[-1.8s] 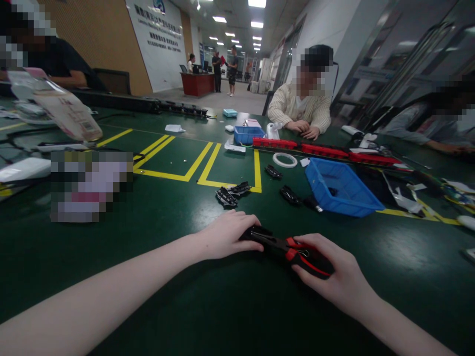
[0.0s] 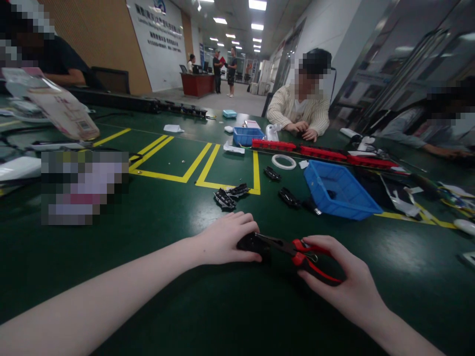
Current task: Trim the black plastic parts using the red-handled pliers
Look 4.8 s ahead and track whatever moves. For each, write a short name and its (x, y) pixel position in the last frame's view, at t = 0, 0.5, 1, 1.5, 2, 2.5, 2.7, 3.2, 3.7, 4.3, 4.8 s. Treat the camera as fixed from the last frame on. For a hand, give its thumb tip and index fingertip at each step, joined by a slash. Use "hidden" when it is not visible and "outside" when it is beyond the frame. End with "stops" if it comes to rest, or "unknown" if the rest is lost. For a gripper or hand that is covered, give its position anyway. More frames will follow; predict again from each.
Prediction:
red-handled pliers: (298, 252) (299, 259) (303, 264) (293, 287) (297, 292) (327, 283) (324, 267) (309, 253) (298, 257) (295, 258) (294, 263)
black plastic part: (252, 243) (253, 248) (251, 254) (253, 246) (253, 246) (253, 246) (253, 249) (254, 243) (256, 247) (257, 248) (260, 252)
left hand: (262, 263)/(256, 240) (258, 261)/(259, 242) (265, 272)/(268, 249) (327, 324)/(320, 288) (333, 328)/(323, 322) (287, 288)/(307, 283) (261, 266)/(266, 228) (259, 256)/(260, 237) (262, 262)/(265, 243) (263, 262)/(265, 243) (267, 272)/(255, 249)
right hand: (302, 267)/(304, 241) (310, 276)/(316, 262) (320, 290)/(322, 280) (307, 302)/(312, 265) (297, 322)/(306, 264) (321, 285)/(320, 247) (323, 269)/(317, 242) (309, 260)/(306, 239) (297, 269)/(296, 244) (295, 270)/(293, 245) (295, 276)/(290, 250)

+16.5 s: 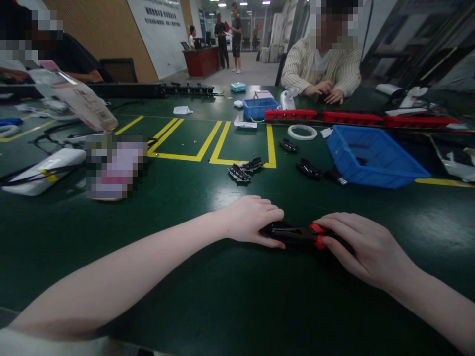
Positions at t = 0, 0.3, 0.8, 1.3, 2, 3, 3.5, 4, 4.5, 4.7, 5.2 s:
red-handled pliers: (318, 235) (318, 235) (316, 233) (315, 233) (319, 234) (321, 233) (319, 235) (326, 231) (326, 219) (336, 209) (334, 211)
left hand: (285, 251)/(273, 227) (282, 248)/(272, 229) (277, 240)/(272, 227) (280, 242)/(273, 227) (279, 243)/(273, 226) (285, 248)/(275, 226) (285, 247)/(274, 225) (286, 245)/(271, 228) (284, 251)/(278, 226) (283, 250)/(283, 223) (282, 243)/(285, 219)
right hand: (325, 237)/(314, 228) (330, 232)/(315, 227) (325, 233)/(312, 226) (315, 245)/(314, 223) (317, 245)/(315, 224) (319, 240)/(318, 227) (316, 245)/(318, 231) (331, 240)/(322, 228) (330, 228)/(322, 215) (331, 216)/(322, 204) (335, 218)/(330, 208)

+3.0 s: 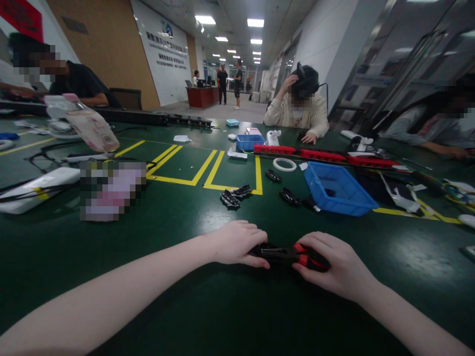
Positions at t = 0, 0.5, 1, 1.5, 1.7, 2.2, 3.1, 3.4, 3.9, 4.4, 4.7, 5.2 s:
red-handled pliers: (299, 255) (298, 257) (304, 253) (303, 242) (310, 233) (309, 235) (299, 234) (295, 228) (293, 226) (291, 224) (297, 229) (299, 239)
black plastic part: (263, 251) (263, 252) (262, 251) (262, 254) (263, 254) (263, 251) (262, 247) (262, 247) (262, 247) (262, 248) (261, 245) (257, 241)
left hand: (269, 270)/(260, 248) (268, 270)/(259, 248) (270, 267)/(257, 251) (268, 273)/(263, 249) (267, 272)/(267, 246) (266, 266)/(269, 242) (265, 260)/(268, 242) (265, 260)/(269, 242) (265, 259)/(268, 242) (266, 259)/(268, 242) (266, 257)/(265, 239) (262, 253)/(260, 236)
right hand: (298, 262)/(296, 250) (295, 267)/(297, 253) (308, 262)/(301, 251) (307, 251)/(300, 239) (307, 240)/(299, 229) (310, 241)/(305, 232) (298, 241)/(300, 223) (297, 237)/(302, 226) (299, 235)/(303, 233) (292, 234)/(296, 213) (298, 240)/(302, 220) (301, 250)/(300, 227)

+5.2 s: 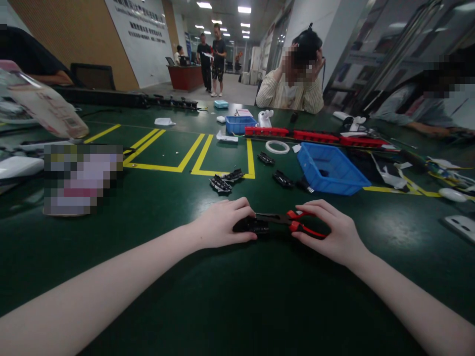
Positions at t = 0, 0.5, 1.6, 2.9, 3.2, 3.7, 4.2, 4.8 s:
red-handled pliers: (293, 221) (287, 230) stops
right hand: (296, 231)/(294, 209) (293, 241)/(289, 219) (295, 238)/(293, 218) (296, 241)/(294, 222) (297, 241)/(295, 221) (295, 240)/(293, 221) (295, 240)/(294, 222) (293, 238)/(291, 219)

